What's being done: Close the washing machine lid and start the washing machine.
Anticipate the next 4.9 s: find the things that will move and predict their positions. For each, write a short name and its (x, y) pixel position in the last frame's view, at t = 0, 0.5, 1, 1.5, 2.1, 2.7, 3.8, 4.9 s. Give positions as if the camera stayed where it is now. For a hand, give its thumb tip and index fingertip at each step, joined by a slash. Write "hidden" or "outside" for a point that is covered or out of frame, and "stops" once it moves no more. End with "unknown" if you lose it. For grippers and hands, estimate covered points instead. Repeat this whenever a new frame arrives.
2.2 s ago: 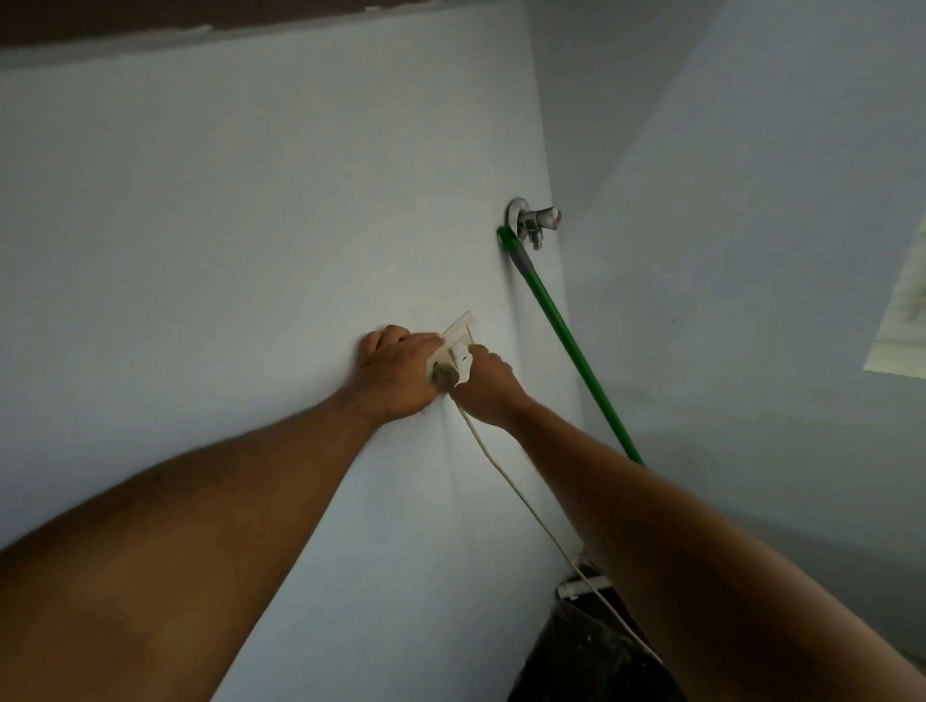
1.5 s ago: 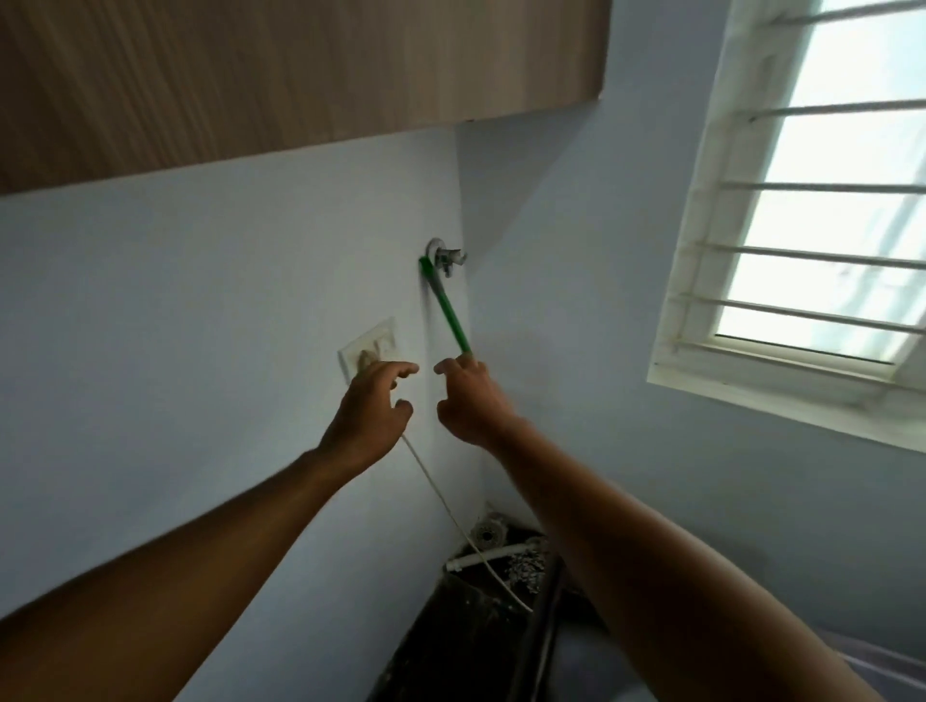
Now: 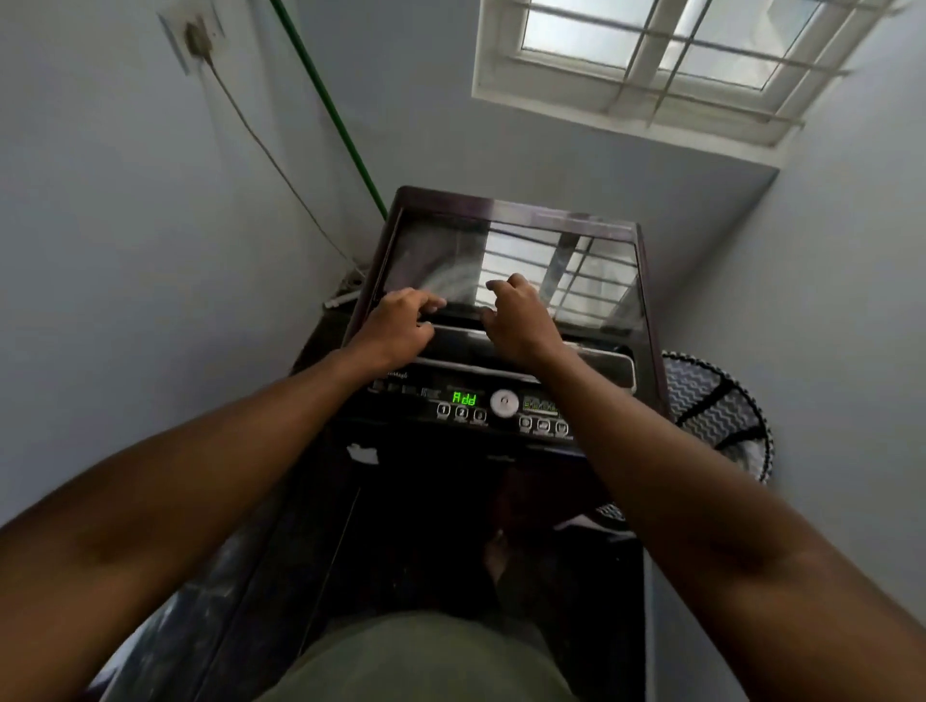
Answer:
left hand: (425, 325)/(442, 304) (430, 392)/(445, 367) (438, 423)/(443, 373) (441, 418)/(450, 367) (443, 407)/(453, 368) stops
right hand: (488, 309)/(491, 288) (460, 411)/(456, 372) (448, 448)/(448, 397) (447, 444)/(444, 397) (434, 434)/(444, 420) (436, 445)/(447, 401) (438, 447)/(440, 409) (438, 449)/(439, 409)

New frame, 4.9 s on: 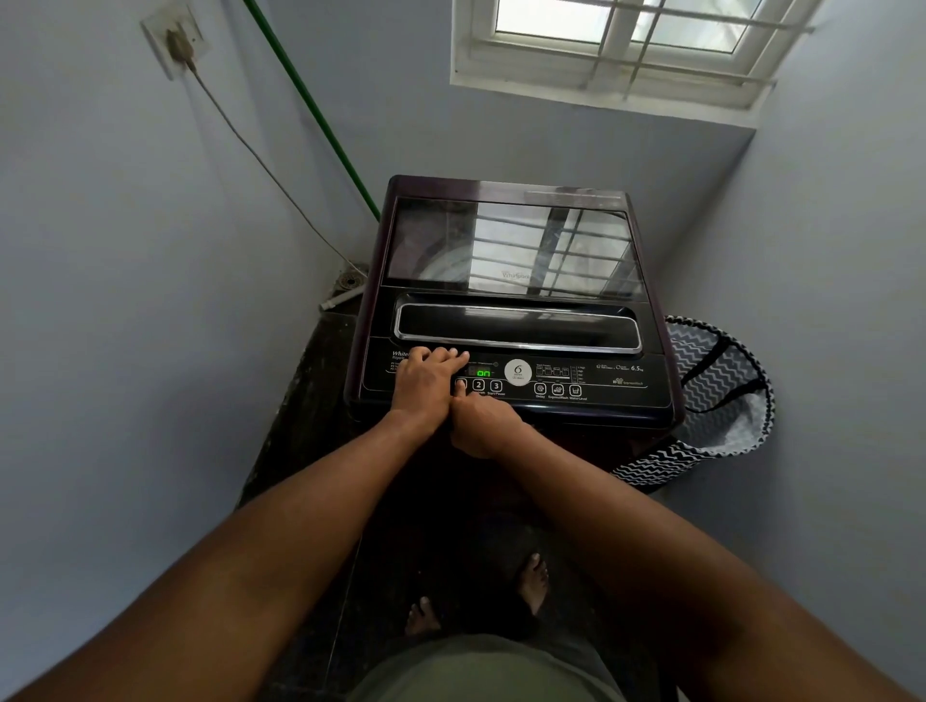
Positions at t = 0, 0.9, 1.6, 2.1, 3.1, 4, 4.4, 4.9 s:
left hand: (458, 379)/(463, 348) (457, 379)/(463, 349) (477, 395)/(477, 351) (476, 396)/(475, 351) (476, 398)/(475, 352) (477, 394)/(477, 348) (502, 405)/(482, 347) (497, 404)/(485, 353)
right hand: (460, 422)/(456, 386) (459, 423)/(459, 382) (484, 425)/(478, 377) (481, 429)/(478, 377) (484, 435)/(475, 380) (488, 436)/(476, 380) (502, 413)/(490, 377) (488, 400)/(504, 394)

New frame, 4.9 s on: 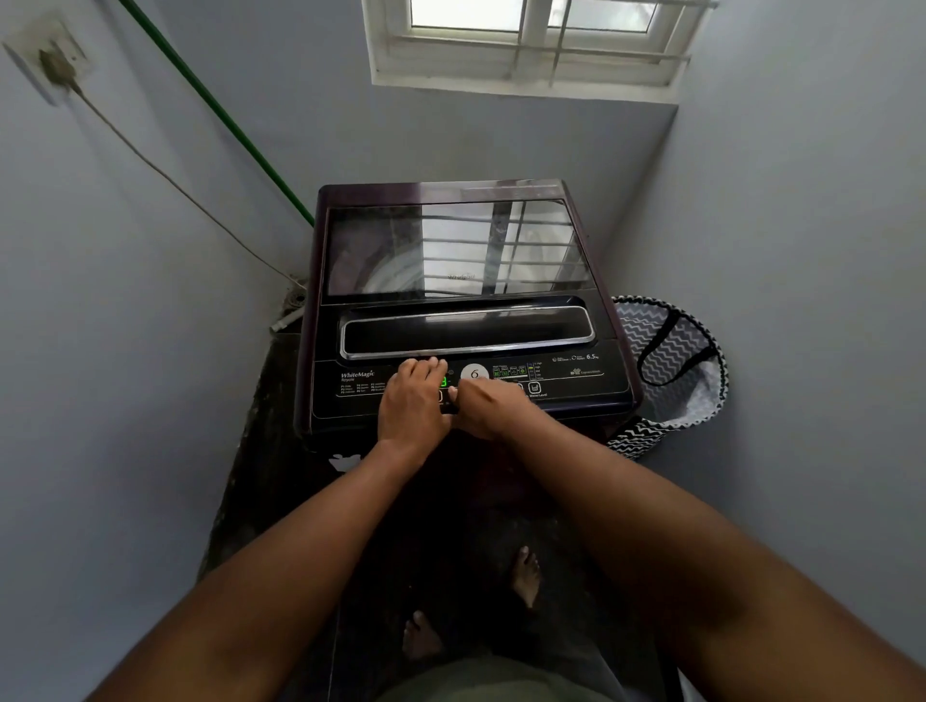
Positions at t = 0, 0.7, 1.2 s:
left hand: (457, 413)/(438, 361) (471, 392)/(447, 347) (468, 370)/(449, 325)
right hand: (447, 410)/(464, 401) (471, 387)/(472, 367) (495, 362)/(518, 320)

